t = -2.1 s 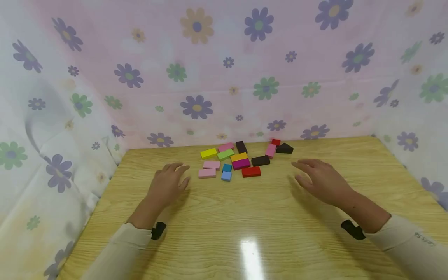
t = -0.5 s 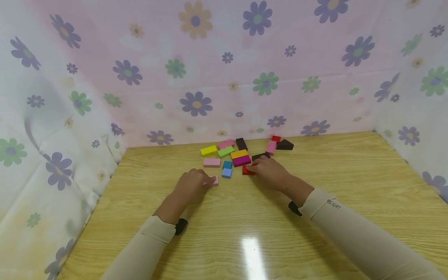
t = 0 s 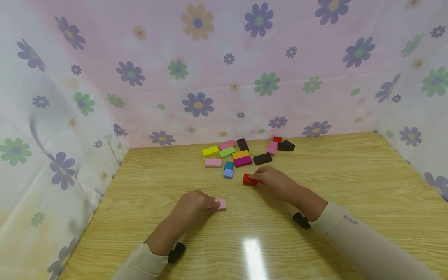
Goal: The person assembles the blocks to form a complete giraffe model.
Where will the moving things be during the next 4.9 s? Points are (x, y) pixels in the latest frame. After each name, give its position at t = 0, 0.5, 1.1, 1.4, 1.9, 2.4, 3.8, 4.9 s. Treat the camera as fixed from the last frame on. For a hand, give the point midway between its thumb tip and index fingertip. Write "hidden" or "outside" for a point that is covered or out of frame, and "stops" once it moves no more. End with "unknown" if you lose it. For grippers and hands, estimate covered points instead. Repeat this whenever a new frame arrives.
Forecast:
light pink rectangular block: (218, 205) (225, 224) (226, 227) stops
red rectangular block: (251, 180) (236, 196) (226, 214) stops
black rectangular block: (262, 159) (262, 159) (262, 159) (262, 159) (262, 159) (262, 159) (258, 161) (257, 182)
left hand: (222, 208) (229, 229) (227, 233) stops
right hand: (258, 183) (243, 201) (233, 216) (234, 216) (233, 216) (233, 216) (263, 163) (260, 185)

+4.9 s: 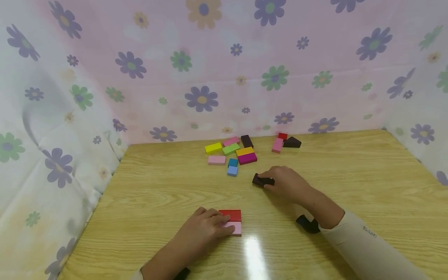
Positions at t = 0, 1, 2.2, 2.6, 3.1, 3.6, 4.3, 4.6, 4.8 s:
black rectangular block: (263, 181) (254, 225) stops
magenta rectangular block: (247, 159) (247, 159) (247, 159) (247, 159) (247, 159) (244, 160) (247, 164) (250, 172) (252, 178)
right hand: (266, 184) (257, 228) (257, 232) (260, 212) (268, 167) (253, 165) (254, 170) (257, 176) (258, 181)

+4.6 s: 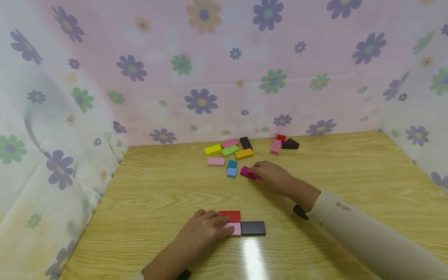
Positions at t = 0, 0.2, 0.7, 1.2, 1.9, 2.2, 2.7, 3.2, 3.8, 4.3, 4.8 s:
magenta rectangular block: (249, 173) (251, 179) (252, 207) (251, 214) stops
orange rectangular block: (244, 154) (244, 154) (244, 154) (244, 154) (244, 154) (244, 154) (244, 154) (243, 153) (245, 159) (252, 165) (260, 176)
left hand: (233, 234) (234, 234) (234, 234) (235, 234) (236, 234) (236, 234) (236, 233) (236, 230) (230, 228) stops
right hand: (256, 177) (257, 182) (259, 209) (258, 217) (257, 211) (255, 185) (250, 163) (247, 161) (251, 166) (260, 170) (265, 178)

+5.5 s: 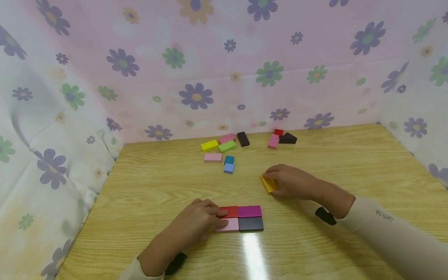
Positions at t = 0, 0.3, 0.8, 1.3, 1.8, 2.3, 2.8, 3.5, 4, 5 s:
orange rectangular block: (267, 184) (262, 196) (249, 247) (249, 256) (242, 249) (228, 245) (222, 244) stops
right hand: (272, 186) (266, 199) (251, 253) (252, 264) (254, 268) (240, 263) (234, 262) (244, 243) (246, 178) (219, 163)

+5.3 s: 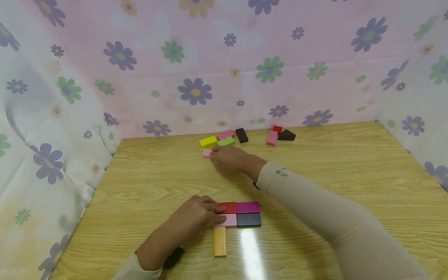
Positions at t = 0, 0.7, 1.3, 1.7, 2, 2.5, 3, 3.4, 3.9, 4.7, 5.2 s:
light pink rectangular block: (209, 153) (210, 159) (222, 158) (241, 165) (254, 177) (258, 215) (261, 244) (259, 245) (260, 246) (259, 241) (258, 240)
right hand: (217, 162) (210, 159) (225, 160) (240, 166) (255, 179) (265, 220) (267, 251) (266, 257) (267, 253) stops

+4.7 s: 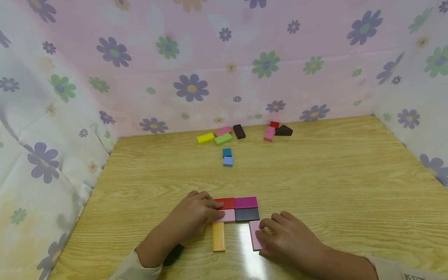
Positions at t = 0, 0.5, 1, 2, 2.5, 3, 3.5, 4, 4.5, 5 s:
small light blue block: (228, 161) (228, 161) (228, 161) (227, 163) (229, 163) (231, 163) (245, 172) (253, 177) (254, 186) (237, 219)
right hand: (265, 245) (264, 246) (255, 207) (233, 164) (233, 166) (237, 168) (249, 171) (258, 178) (259, 188) (241, 222)

